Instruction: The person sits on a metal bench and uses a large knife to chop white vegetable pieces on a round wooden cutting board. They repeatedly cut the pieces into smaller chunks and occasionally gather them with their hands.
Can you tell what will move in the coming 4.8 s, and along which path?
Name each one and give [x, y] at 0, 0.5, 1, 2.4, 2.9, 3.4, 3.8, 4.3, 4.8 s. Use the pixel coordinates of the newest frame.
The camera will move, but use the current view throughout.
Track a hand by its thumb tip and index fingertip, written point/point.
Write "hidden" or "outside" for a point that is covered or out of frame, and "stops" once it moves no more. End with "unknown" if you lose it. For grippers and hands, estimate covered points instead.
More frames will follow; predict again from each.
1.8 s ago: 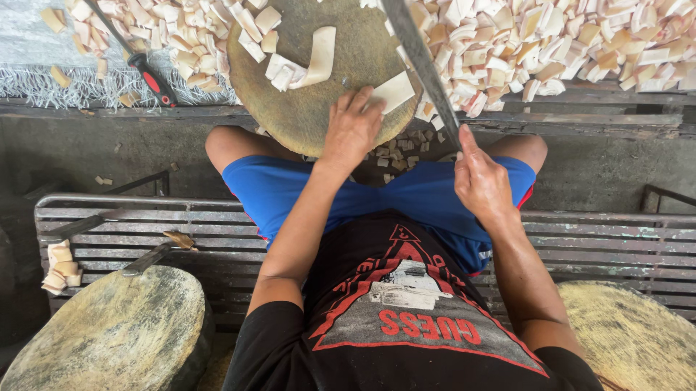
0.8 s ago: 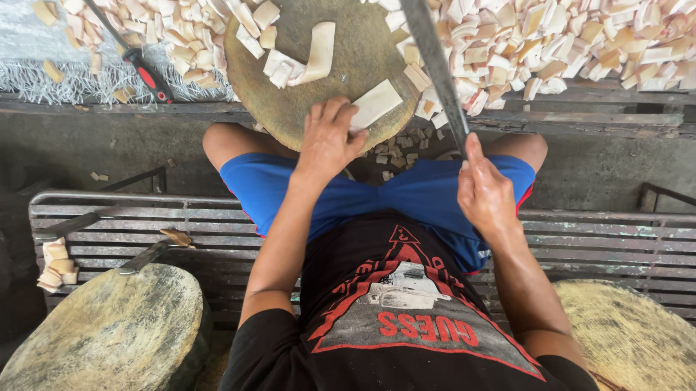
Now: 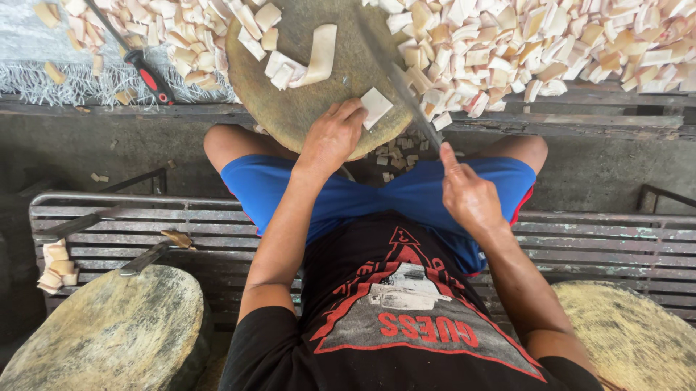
large knife with wooden handle: [405, 89] [399, 80] [389, 87] [444, 65] [413, 66] [404, 69] [389, 81] [442, 68] [425, 73]
long curved white strip: [320, 60] [320, 60] [315, 57] [378, 93] [373, 99] [362, 105] [365, 102] [362, 99] [377, 92]
left hand: [356, 125]/[361, 115] [359, 122]/[361, 114] [315, 92]/[301, 54] [347, 123]/[355, 94] [336, 126]/[346, 102] [314, 131]/[334, 112] [322, 131]/[337, 113] [366, 128]/[353, 100] [348, 125]/[366, 102]
right hand: [447, 177]/[446, 143] [450, 182]/[449, 149] [437, 182]/[438, 149] [476, 162]/[484, 132] [461, 160]/[458, 127] [456, 164]/[452, 130] [445, 169]/[439, 135] [467, 162]/[476, 134] [455, 169]/[459, 136]

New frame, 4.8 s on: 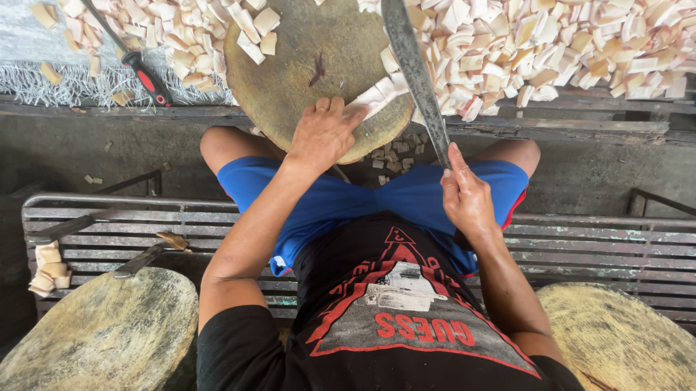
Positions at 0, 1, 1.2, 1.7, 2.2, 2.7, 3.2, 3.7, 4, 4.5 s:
large knife with wooden handle: [419, 81] [388, 92] [424, 86] [415, 82] [378, 92] [469, 95] [443, 96] [371, 110] [392, 86] [355, 80]
long curved white strip: [372, 100] [354, 111] [356, 113] [352, 114] [357, 113] [356, 115] [350, 121] [350, 119] hidden hidden
left hand: [344, 132]/[362, 109] [337, 138]/[336, 120] [338, 138]/[337, 119] [342, 137]/[338, 120] [349, 134]/[343, 119] [349, 134]/[343, 120] [351, 142]/[334, 118] [297, 125]/[279, 112] [285, 102]/[272, 83] [358, 128]/[316, 90]
right hand: [449, 175]/[453, 143] [442, 185]/[440, 154] [461, 183]/[466, 153] [451, 176]/[456, 147] [437, 186]/[433, 156] [455, 188]/[467, 172] [449, 193]/[467, 175] [437, 199]/[432, 171] [460, 153]/[447, 131] [368, 96]/[366, 61]

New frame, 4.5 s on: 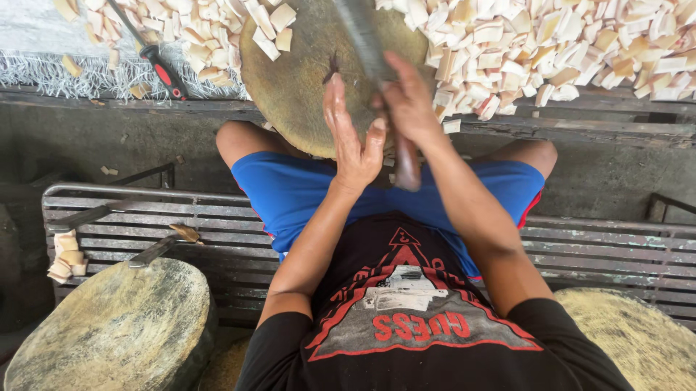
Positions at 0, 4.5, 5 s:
large knife with wooden handle: [375, 71] [336, 79] [336, 79]

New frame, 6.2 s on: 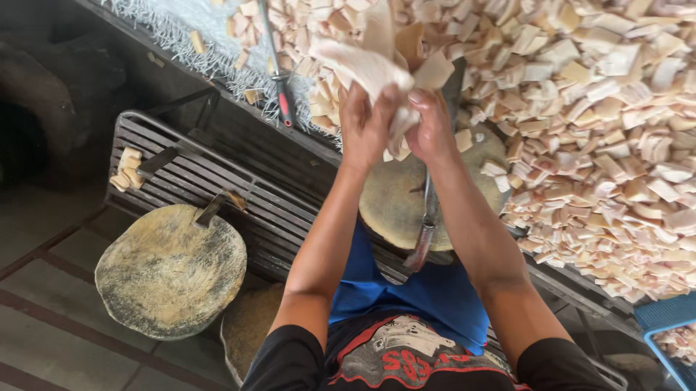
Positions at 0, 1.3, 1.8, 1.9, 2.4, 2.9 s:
bunch of pale uncut strips: hidden hidden hidden hidden outside [540, 135]

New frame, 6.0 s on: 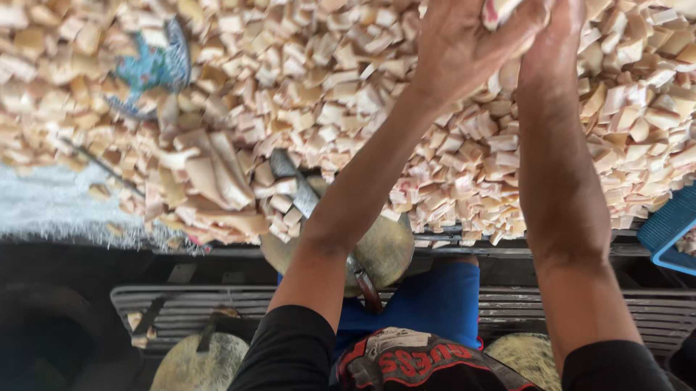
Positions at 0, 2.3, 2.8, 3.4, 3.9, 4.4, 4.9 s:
large knife with wooden handle: [308, 202] [308, 202] [308, 202] [308, 202] [308, 202] [308, 202] [298, 256]
honing steel with red and black handle: [122, 181] [122, 181] [122, 181] [122, 181] [122, 181] [122, 181] [170, 279]
bunch of pale uncut strips: [506, 15] [190, 181] [190, 181] [190, 181] hidden hidden hidden
bunch of pale uncut strips: hidden hidden hidden [488, 82] [252, 192] [203, 195] [207, 220]

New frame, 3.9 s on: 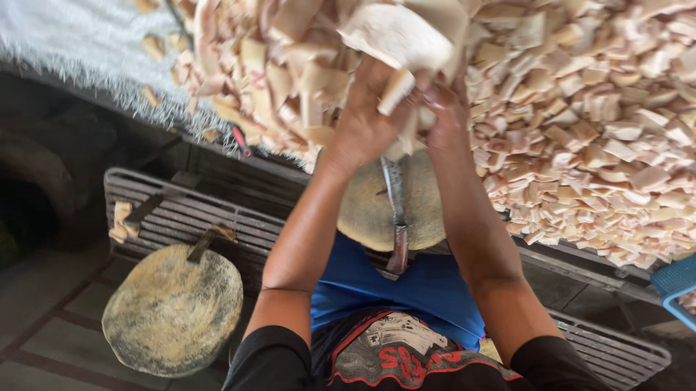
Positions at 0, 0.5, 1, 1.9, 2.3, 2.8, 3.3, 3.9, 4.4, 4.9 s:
large knife with wooden handle: [395, 190] [395, 190] [375, 168] [459, 230] [499, 260] [452, 266] [416, 261] [625, 372] [607, 355] [378, 226]
honing steel with red and black handle: [237, 136] [237, 136] [235, 141] [228, 140] [353, 227] [434, 267] [454, 253] [526, 317] [519, 305] [486, 261]
bunch of pale uncut strips: [405, 49] [319, 49] [309, 81] hidden hidden hidden hidden hidden hidden hidden
left hand: [426, 86]/[421, 63] [333, 82]/[288, 23] [223, 133]/[214, 130] [244, 175]/[230, 176] [344, 319]/[343, 319] [408, 353]/[405, 343] [415, 347]/[412, 336] [422, 378]/[424, 366] [430, 374]/[430, 361] [414, 347]/[412, 338]
right hand: [432, 90]/[436, 48] [313, 76]/[313, 46] [350, 236]/[375, 216] unknown

